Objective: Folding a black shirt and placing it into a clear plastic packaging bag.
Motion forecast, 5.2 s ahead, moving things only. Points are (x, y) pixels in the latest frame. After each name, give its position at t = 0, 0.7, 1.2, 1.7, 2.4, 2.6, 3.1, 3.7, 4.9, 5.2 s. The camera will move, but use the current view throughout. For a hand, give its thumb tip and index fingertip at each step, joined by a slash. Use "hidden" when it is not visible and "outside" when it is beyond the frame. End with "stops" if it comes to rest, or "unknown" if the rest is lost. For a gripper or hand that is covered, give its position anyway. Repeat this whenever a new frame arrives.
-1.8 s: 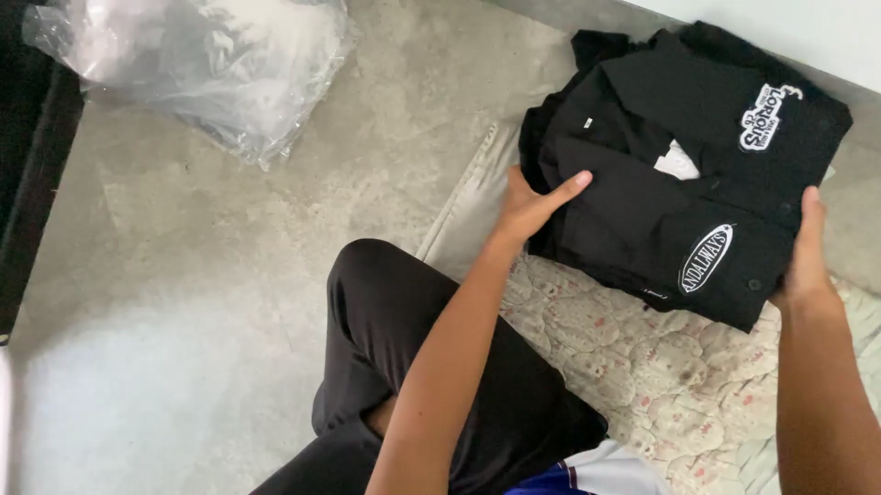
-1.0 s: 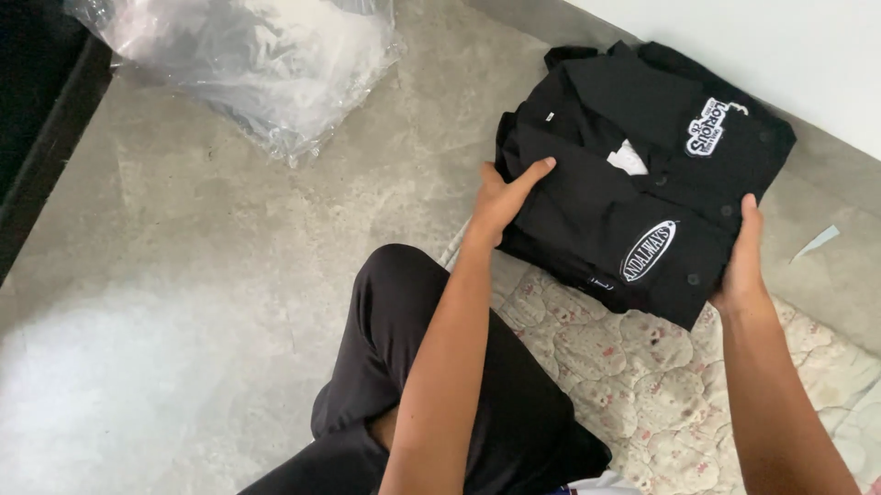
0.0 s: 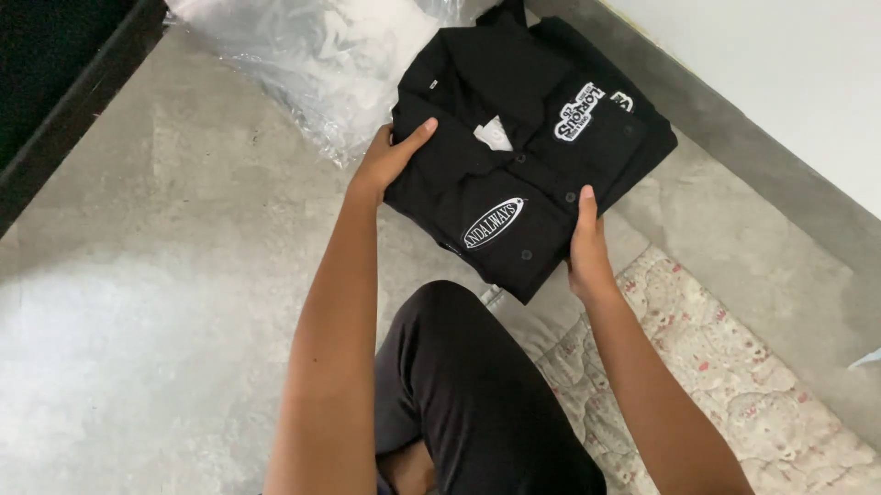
folded black collared shirt: (509, 155) (513, 170) (517, 174) (516, 192) (510, 162) (506, 179) (507, 160) (532, 159) (549, 161) (538, 160)
left hand: (451, 116)/(405, 123) (436, 136)/(377, 116) (536, 296)/(523, 229) (533, 273)/(502, 234) (443, 193)/(435, 196) (418, 181)/(414, 204) (445, 185)/(432, 172) (486, 196)/(476, 163) (507, 242)/(518, 213) (481, 222)/(472, 175)
right hand: (585, 167)/(586, 178) (591, 212)/(635, 208) (538, 228)/(533, 187) (531, 281)/(512, 231) (552, 196)/(557, 175) (509, 293)/(508, 245) (543, 101)/(572, 72) (542, 114)/(576, 81) (542, 114)/(558, 67) (546, 107)/(539, 91)

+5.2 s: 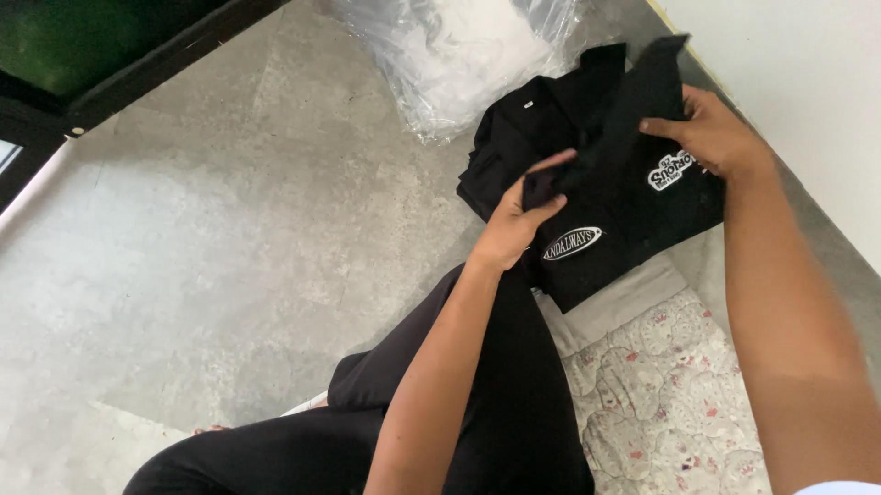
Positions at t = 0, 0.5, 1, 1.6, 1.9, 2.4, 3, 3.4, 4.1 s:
folded black collared shirt: (626, 162) (587, 170) (511, 135) (293, 246) (293, 252) (285, 247) (283, 250) (303, 245) (289, 248)
left hand: (566, 199)/(571, 156) (523, 178)/(506, 168) (444, 148)/(436, 141) (231, 261)/(208, 259) (250, 263)/(211, 259) (260, 243)/(227, 241) (268, 242)/(237, 224) (290, 245)/(257, 223) (294, 247)/(258, 227)
right hand: (641, 123)/(637, 109) (629, 135)/(668, 101) (550, 91)/(556, 68) (312, 212)/(334, 200) (340, 213)/(349, 193) (290, 232)/(308, 197) (264, 220)/(264, 207) (255, 201)/(270, 195) (231, 196)/(248, 206)

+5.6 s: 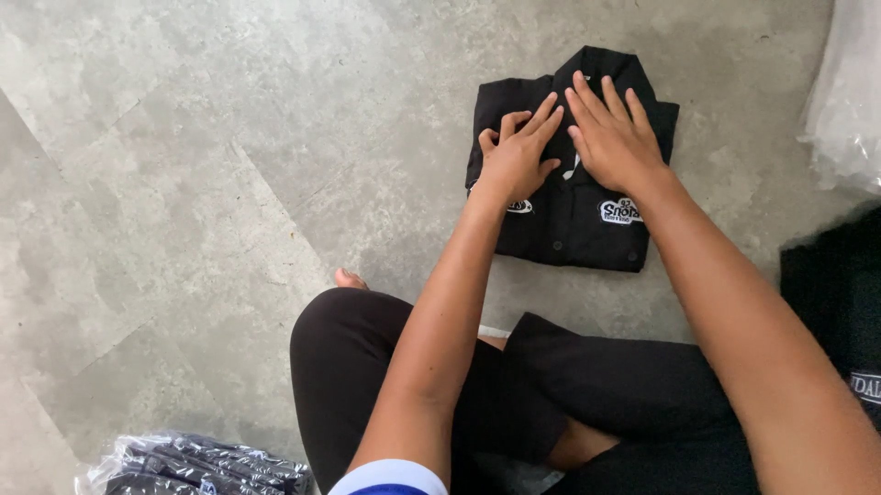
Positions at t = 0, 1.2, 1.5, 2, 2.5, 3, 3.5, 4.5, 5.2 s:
left hand: (552, 165)/(560, 109) (551, 156)/(558, 118) (544, 103)/(564, 90) (563, 50)/(581, 52) (575, 57)/(579, 6) (582, 49)/(561, 3) (583, 44)/(564, 9) (561, 151)/(559, 112) (554, 145)/(556, 106)
right hand: (572, 131)/(569, 90) (555, 149)/(559, 109) (556, 160)/(566, 117) (559, 159)/(570, 112) (561, 156)/(572, 113) (561, 156)/(572, 113) (560, 156)/(573, 117) (554, 166)/(565, 122) (559, 104)/(559, 74)

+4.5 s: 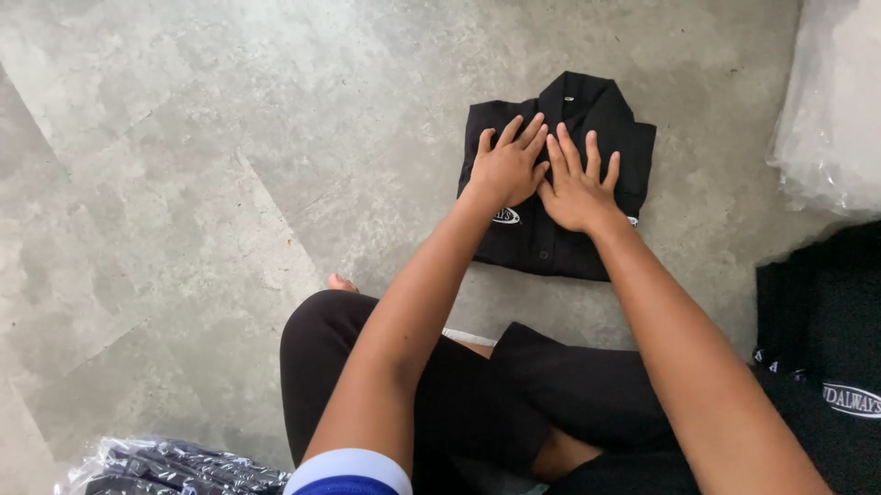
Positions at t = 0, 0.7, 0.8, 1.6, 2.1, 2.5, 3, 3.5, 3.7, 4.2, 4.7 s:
left hand: (546, 167)/(544, 132) (541, 163)/(543, 127) (540, 164)/(543, 126) (530, 215)/(544, 179) (533, 211)/(547, 180) (534, 219)/(545, 183) (550, 193)/(549, 181) (590, 172)/(594, 163) (582, 159)/(582, 140) (549, 165)/(560, 137) (551, 169)/(551, 140)
right hand: (539, 181)/(550, 141) (543, 123)/(544, 97) (539, 117)/(544, 92) (540, 128)/(544, 95) (550, 208)/(547, 180) (551, 218)/(547, 197) (603, 175)/(635, 159) (605, 173)/(632, 149) (586, 164)/(611, 149) (552, 204)/(572, 151) (565, 161)/(569, 130)

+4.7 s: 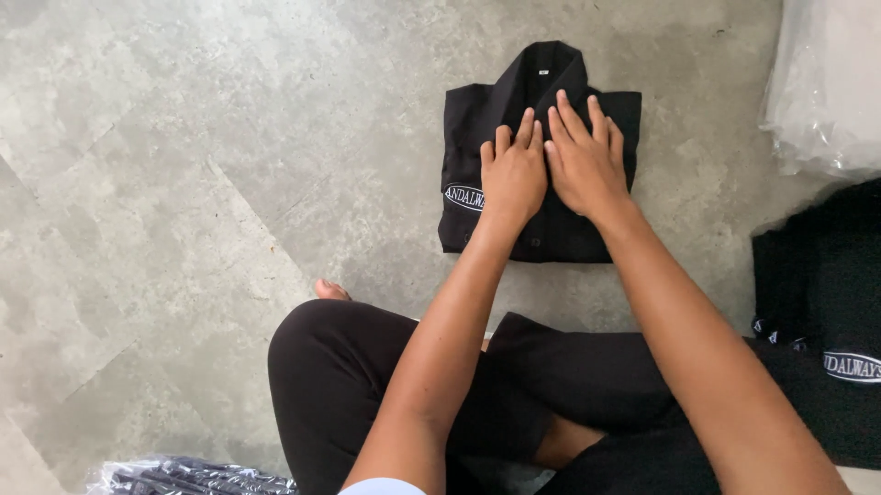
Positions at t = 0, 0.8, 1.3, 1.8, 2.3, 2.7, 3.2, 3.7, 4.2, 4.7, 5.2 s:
left hand: (537, 155)/(535, 124) (544, 161)/(536, 121) (546, 160)/(535, 120) (540, 159)/(536, 125) (547, 159)/(535, 126) (546, 191)/(537, 142) (561, 201)/(536, 162) (550, 186)/(537, 157) (549, 193)/(542, 160) (550, 201)/(537, 160) (549, 214)/(541, 166)
right hand: (550, 146)/(553, 113) (547, 76)/(558, 35) (563, 46)/(570, 72) (566, 46)/(560, 41) (554, 47)/(555, 49) (541, 54)/(558, 44) (553, 177)/(524, 145) (552, 131)/(539, 94) (550, 156)/(537, 125) (547, 124)/(540, 95) (582, 215)/(576, 173)

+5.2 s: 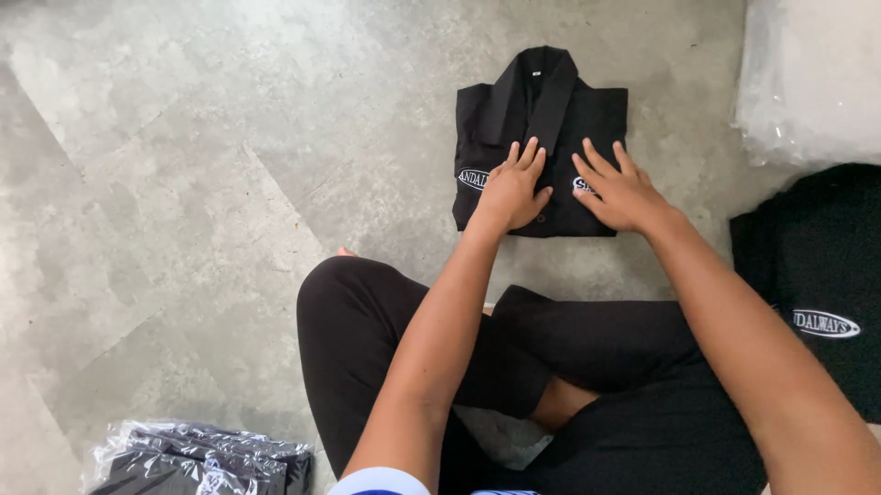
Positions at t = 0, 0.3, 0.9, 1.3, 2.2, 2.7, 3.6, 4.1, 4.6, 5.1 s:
folded black collared shirt: (540, 151) (542, 159) (539, 181) (540, 180) (540, 169) (539, 168) (542, 176) (539, 166) stops
left hand: (550, 192)/(542, 152) (478, 187)/(458, 178) (479, 215)/(456, 207) (507, 186)/(490, 178) (534, 165)/(515, 153) (518, 179)/(502, 153) (512, 193)/(483, 161) (467, 202)/(447, 199) (468, 204)/(456, 206) (467, 205)/(452, 207)
right hand: (578, 195)/(573, 160) (586, 209)/(598, 187) (588, 235)/(602, 224) (581, 194)/(590, 183) (581, 171)/(575, 151) (568, 193)/(581, 160) (564, 214)/(597, 179) (592, 220)/(619, 216) (594, 222)/(615, 218) (592, 224)/(612, 221)

